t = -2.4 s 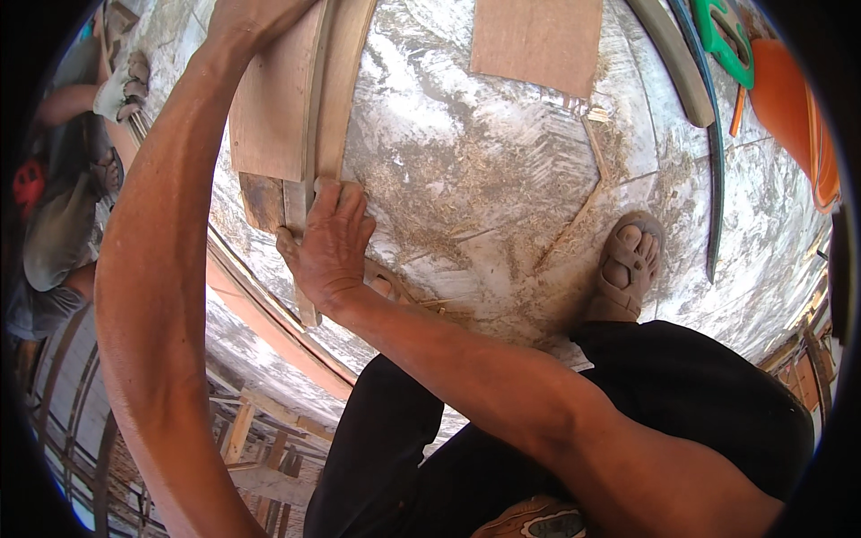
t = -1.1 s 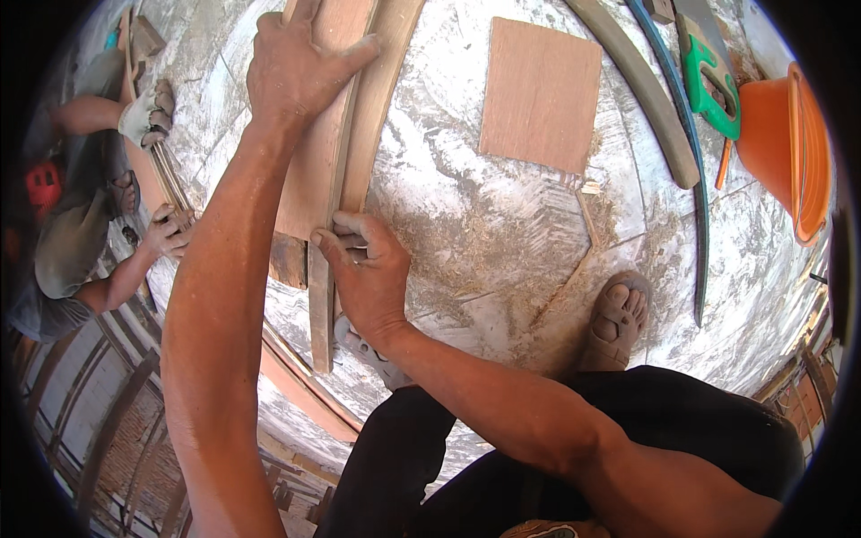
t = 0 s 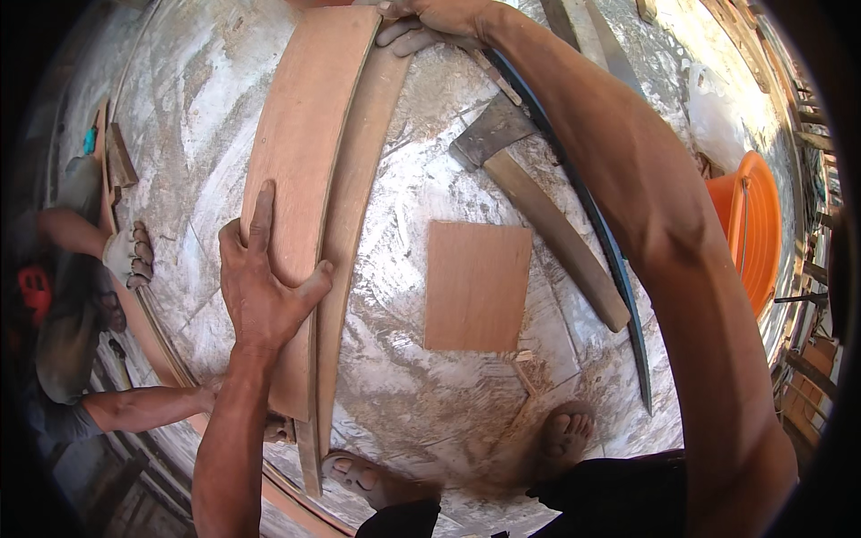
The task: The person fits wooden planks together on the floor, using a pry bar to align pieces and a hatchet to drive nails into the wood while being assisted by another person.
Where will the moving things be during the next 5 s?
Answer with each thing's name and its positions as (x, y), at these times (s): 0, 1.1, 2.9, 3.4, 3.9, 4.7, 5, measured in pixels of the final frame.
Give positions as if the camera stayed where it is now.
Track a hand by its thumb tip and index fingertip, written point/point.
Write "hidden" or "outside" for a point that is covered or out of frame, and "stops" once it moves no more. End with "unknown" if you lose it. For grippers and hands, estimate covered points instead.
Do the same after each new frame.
long plywood plank: (296, 188) (291, 177) (290, 291) (308, 235) (357, 233) (359, 238) (368, 241)
narrow wooden batten: (324, 222) (315, 221) hidden (329, 447) (376, 416) (372, 424) (378, 430)
left hand: (313, 273)/(265, 185) (311, 277)/(264, 188) (333, 160)/(287, 103) (372, 146)/(322, 97) (366, 119)/(345, 75) (352, 111)/(345, 81) (352, 105)/(341, 83)

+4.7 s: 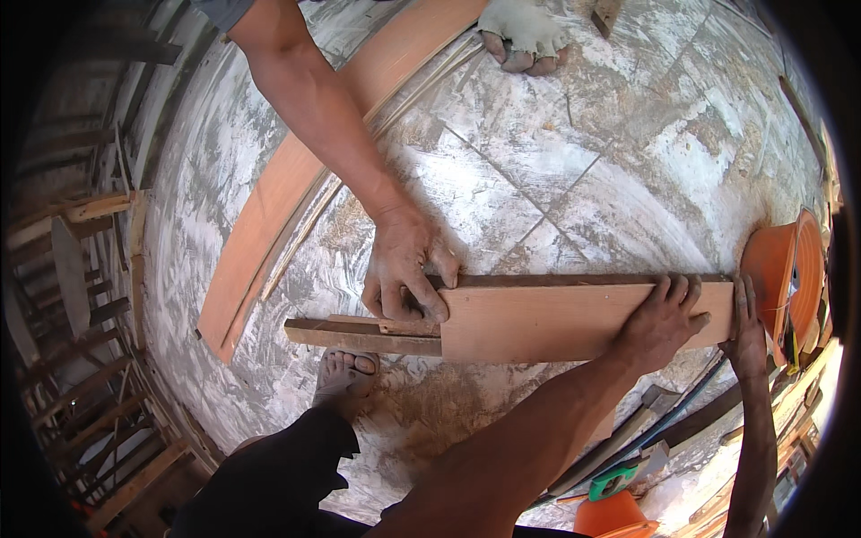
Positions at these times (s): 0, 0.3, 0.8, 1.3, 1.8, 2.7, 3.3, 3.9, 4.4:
long plywood plank: (585, 319) (586, 326) (589, 329) (656, 304) (657, 286) (648, 275) (648, 275) (649, 256) (651, 239)
narrow wooden batten: (383, 340) (381, 349) (379, 349) (479, 331) (602, 300) (599, 280) (610, 294) (649, 353) (649, 353)
orange bucket of nails: (613, 518) (613, 518) (613, 518) (613, 518) (613, 518) (613, 518) (613, 518) (609, 527) (602, 502)
left hand: (683, 327)/(699, 310) (688, 330)/(699, 309) (686, 336)/(698, 313) (647, 337)/(689, 302) (652, 322)/(695, 290) (657, 313)/(698, 285) (647, 311)/(693, 283) (652, 288)/(693, 264) (657, 280)/(691, 249)
right hand: (724, 336)/(739, 275) (725, 333)/(740, 278) (723, 347)/(740, 289) (714, 335)/(737, 307) (721, 309)/(725, 299) (728, 305)/(728, 297) (724, 311)/(725, 302) (642, 534)/(637, 532) (598, 505)/(593, 502)

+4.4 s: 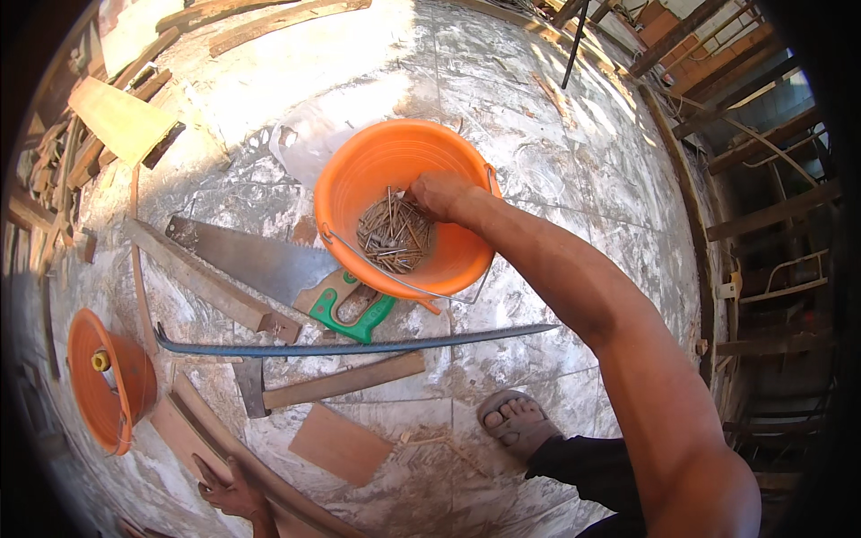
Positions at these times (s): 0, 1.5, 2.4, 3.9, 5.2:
long plywood plank: (222, 477) (236, 486) (235, 485) (239, 492) (239, 492)
small bunch of nails: hidden hidden (432, 210) (316, 494) (314, 520)
left hand: (227, 460)/(194, 459) (239, 460)/(196, 456) (228, 459)/(191, 456) (257, 485)/(298, 455) (310, 501)/(313, 490)
right hand: (415, 205)/(420, 208) (435, 233)/(441, 230) (435, 212)/(440, 222) (406, 200)/(412, 171) (319, 497)/(322, 491)

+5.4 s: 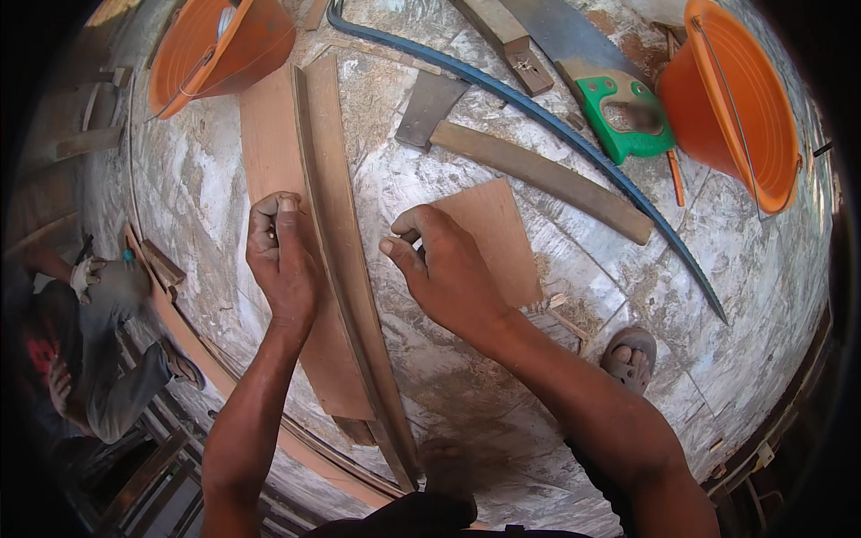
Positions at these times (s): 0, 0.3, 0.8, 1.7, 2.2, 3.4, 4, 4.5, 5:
hatchet with wooden handle: (518, 163) (518, 163) (500, 168) (338, 76) (417, 74) (395, 86) (346, 53) (452, 155) (472, 192)
small bunch of nails: (273, 235) (248, 110) (259, 121) (289, 114) (273, 118) hidden hidden hidden hidden
single nail: (289, 198) (268, 75) (274, 82) (271, 89) (271, 87) (277, 83) stops
left hand: (286, 203)/(297, 197) (264, 81)/(263, 77) (275, 93)/(281, 93) (289, 97)/(293, 95) (277, 93)/(283, 91) (288, 84)/(286, 82) (288, 87)/(283, 83) (284, 90)/(257, 94) (317, 162)/(242, 148)
right hand: (391, 244)/(405, 236) (358, 199)/(371, 176) (544, 206)/(544, 161) (305, 92)/(323, 88) (378, 98)/(395, 83) (376, 124)/(380, 72) (326, 105)/(299, 46) (440, 181)/(450, 134) (474, 211)/(493, 168)

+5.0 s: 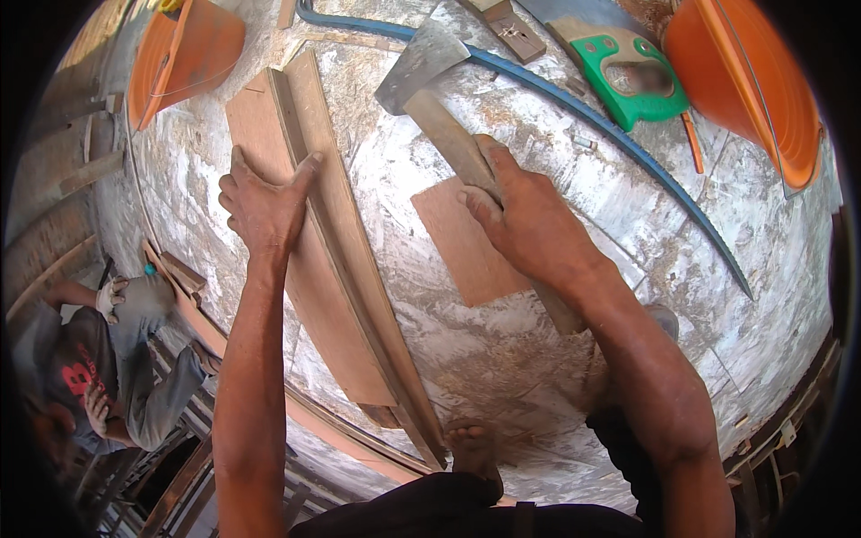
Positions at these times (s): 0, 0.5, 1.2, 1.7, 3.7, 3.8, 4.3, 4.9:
hatchet with wooden handle: (474, 168) (474, 155) (495, 167) (495, 167) (495, 167) (495, 167) (506, 168) (354, 55)
long plywood plank: (299, 242) (288, 245) (302, 272) (301, 269) (287, 239) (289, 240) (296, 232) (298, 227)
narrow wooden batten: (336, 256) (336, 256) (344, 283) (339, 283) (326, 250) (328, 250) (342, 269) (342, 269)
left hand: (309, 159)/(234, 157) (306, 170)/(231, 167) (302, 155)/(226, 157) (300, 151)/(229, 155) (307, 168)/(233, 164) (308, 166)/(235, 165) (318, 171)/(244, 163) (333, 169)/(259, 150)
right hand: (471, 193)/(488, 144) (481, 188)/(492, 141) (393, 425)/(401, 381) (386, 413)/(394, 368) (394, 407)/(397, 383) (395, 403)/(399, 376) (542, 264)/(560, 214) (354, 126)/(403, 93)

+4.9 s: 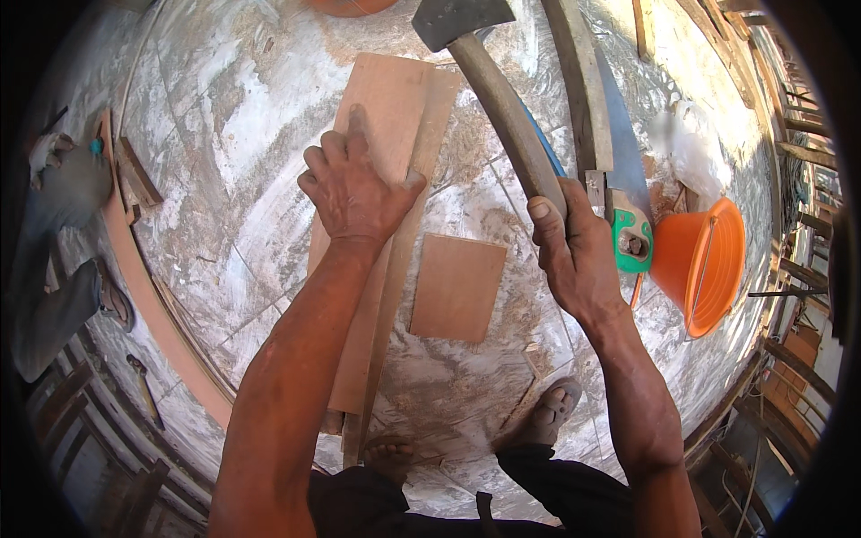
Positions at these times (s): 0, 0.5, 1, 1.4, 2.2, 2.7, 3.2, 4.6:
hatchet with wooden handle: (509, 121) (529, 91) (491, 129) (487, 121) (505, 115) (561, 288) (561, 315) (561, 315)
long plywood plank: (361, 215) (366, 218) (367, 219) (366, 217) (366, 219) (361, 220) (355, 257) (355, 257)
small bunch of nails: hidden hidden hidden hidden hidden hidden (490, 336) (484, 370)
left hand: (408, 180)/(354, 113) (414, 179)/(357, 112) (416, 176)/(361, 110) (416, 176)/(361, 112) (418, 176)/(360, 110) (408, 148)/(358, 105) (467, 302)/(509, 288) (456, 352)/(489, 332)
right hand: (528, 202)/(543, 191) (528, 193)/(539, 183) (513, 194)/(532, 181) (517, 188)/(533, 177) (519, 190)/(529, 197) (567, 365)/(572, 349) (547, 378)/(564, 345) (503, 379)/(510, 364)

